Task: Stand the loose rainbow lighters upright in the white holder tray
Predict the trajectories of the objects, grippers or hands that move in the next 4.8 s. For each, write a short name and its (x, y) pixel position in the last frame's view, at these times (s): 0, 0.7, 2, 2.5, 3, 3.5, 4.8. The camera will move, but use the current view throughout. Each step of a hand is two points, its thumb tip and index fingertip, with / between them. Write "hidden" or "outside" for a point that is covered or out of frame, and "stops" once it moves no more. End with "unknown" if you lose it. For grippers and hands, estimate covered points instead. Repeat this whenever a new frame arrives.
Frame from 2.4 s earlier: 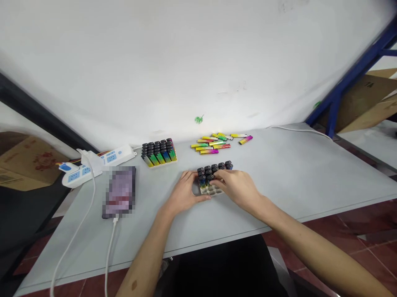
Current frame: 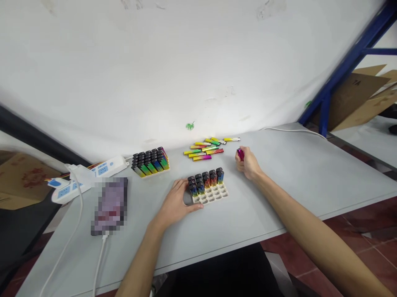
purple and yellow lighter: (241, 154) (237, 155) (208, 187) stops
white and yellow lighter: (231, 139) (231, 139) (231, 139) (231, 139) (239, 141) (240, 151) (239, 156)
right hand: (240, 146)/(243, 159) (238, 147)/(232, 157) (211, 189)/(211, 185) (230, 145)/(231, 153) (239, 140)/(242, 141) (242, 139)/(238, 154) (239, 148)/(239, 162)

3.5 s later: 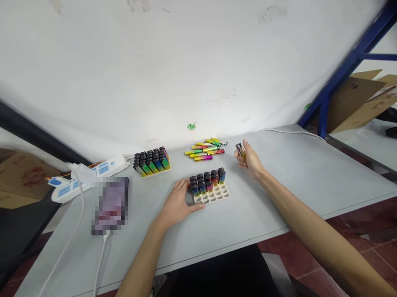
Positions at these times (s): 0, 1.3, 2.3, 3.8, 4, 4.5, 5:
white and yellow lighter: (241, 152) (240, 156) (218, 183) stops
red and yellow lighter: (216, 152) (216, 152) (216, 152) (223, 154) (234, 152) (236, 155) (238, 156)
right hand: (243, 140)/(239, 155) (240, 148)/(240, 163) (220, 186)/(220, 180) (228, 156)/(230, 155) (232, 147)/(235, 148) (235, 146)/(236, 160) (236, 147)/(239, 161)

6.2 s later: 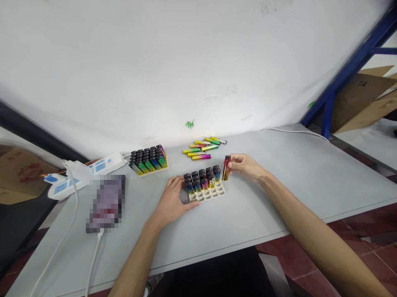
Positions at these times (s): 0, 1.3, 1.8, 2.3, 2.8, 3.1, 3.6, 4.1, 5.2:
red and yellow lighter: (226, 168) (220, 177) stops
purple and yellow lighter: (202, 157) (202, 157) (202, 157) (202, 157) (228, 150) (229, 156) (232, 155) (232, 155) (191, 194)
right hand: (226, 165)/(227, 167) (219, 182)/(224, 175) (218, 182)/(224, 178) (214, 161)/(210, 155) (224, 149)/(227, 151) (228, 145)/(228, 159) (232, 144)/(234, 159) (232, 147)/(231, 160) (192, 198)/(190, 193)

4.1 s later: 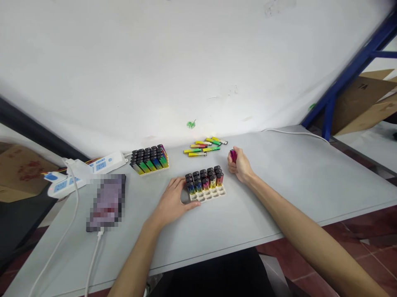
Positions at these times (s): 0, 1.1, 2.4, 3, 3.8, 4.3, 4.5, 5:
purple and yellow lighter: (233, 156) (192, 194) (192, 191) stops
green and yellow lighter: (213, 141) hidden (220, 146) (230, 154) (238, 156) (237, 157) (236, 156) (235, 166)
right hand: (234, 147)/(233, 160) (193, 198)/(191, 193) (227, 151)/(226, 147) (231, 158)/(233, 156) (238, 147)/(239, 161) (237, 148)/(239, 162) (236, 149)/(238, 161) (234, 161)/(235, 162)

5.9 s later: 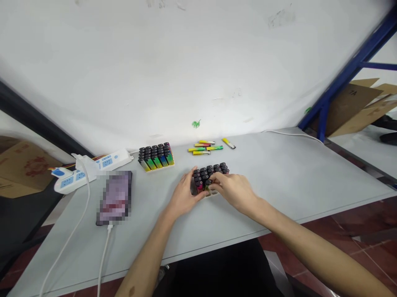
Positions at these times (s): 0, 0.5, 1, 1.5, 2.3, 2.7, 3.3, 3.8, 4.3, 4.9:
white and yellow lighter: (229, 144) (229, 143) (245, 143) (238, 151) (236, 152) (237, 154) (214, 183) stops
green and yellow lighter: (215, 148) (215, 148) (215, 148) (215, 148) (215, 148) (215, 148) (215, 148) (215, 148) (215, 148) (242, 148)
right hand: (211, 187)/(213, 187) (232, 149)/(235, 145) (243, 138)/(244, 141) (237, 144)/(240, 156) (238, 145)/(231, 155) (239, 151)/(239, 153) (214, 185)/(213, 180) (219, 174)/(226, 183) (222, 152)/(221, 146) (237, 143)/(240, 145)

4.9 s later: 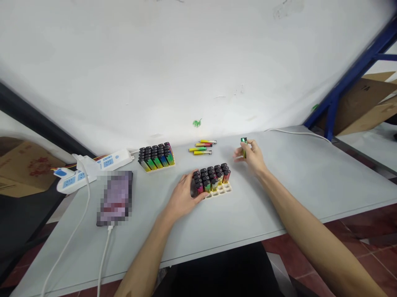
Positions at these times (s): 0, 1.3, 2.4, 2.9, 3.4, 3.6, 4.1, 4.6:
green and yellow lighter: (244, 148) (237, 155) (226, 180) (221, 182) stops
white and yellow lighter: (203, 153) (203, 153) (203, 153) (203, 153) (203, 153) (203, 153) (213, 153) (236, 153)
right hand: (239, 143)/(242, 145) (238, 147)/(239, 161) (227, 185)/(226, 177) (223, 185)/(223, 178) (237, 160)/(235, 166) (224, 156)/(221, 157) (220, 158)/(220, 155) (235, 145)/(235, 149)

